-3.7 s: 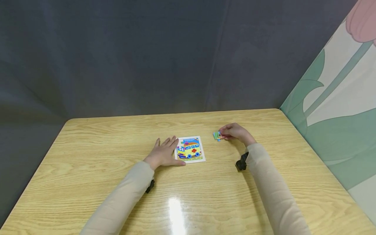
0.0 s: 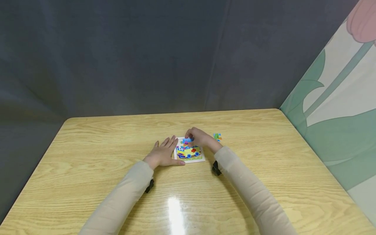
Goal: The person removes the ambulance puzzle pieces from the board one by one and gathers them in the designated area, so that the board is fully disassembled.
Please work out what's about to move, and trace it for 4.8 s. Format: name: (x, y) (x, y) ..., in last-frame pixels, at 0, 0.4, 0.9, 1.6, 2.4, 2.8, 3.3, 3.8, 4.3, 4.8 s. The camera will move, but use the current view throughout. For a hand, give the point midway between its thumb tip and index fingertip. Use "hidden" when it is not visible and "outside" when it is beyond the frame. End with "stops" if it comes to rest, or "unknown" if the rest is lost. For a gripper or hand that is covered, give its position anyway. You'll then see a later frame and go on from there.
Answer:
blue and pink puzzle piece: (186, 142) (187, 141) (187, 141) (187, 141) (194, 134) (205, 131) (223, 130) (232, 132) (233, 135) (233, 136)
right hand: (191, 142) (191, 142) (193, 141) (193, 139) (201, 133) (214, 128) (231, 127) (241, 129) (242, 133) (242, 134)

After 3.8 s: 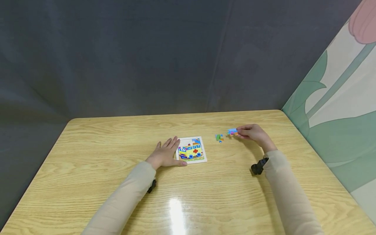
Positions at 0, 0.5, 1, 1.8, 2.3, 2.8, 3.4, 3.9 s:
right hand: (242, 130) (244, 134) (244, 135) (244, 135) (231, 132) (211, 135) (202, 141) (200, 143)

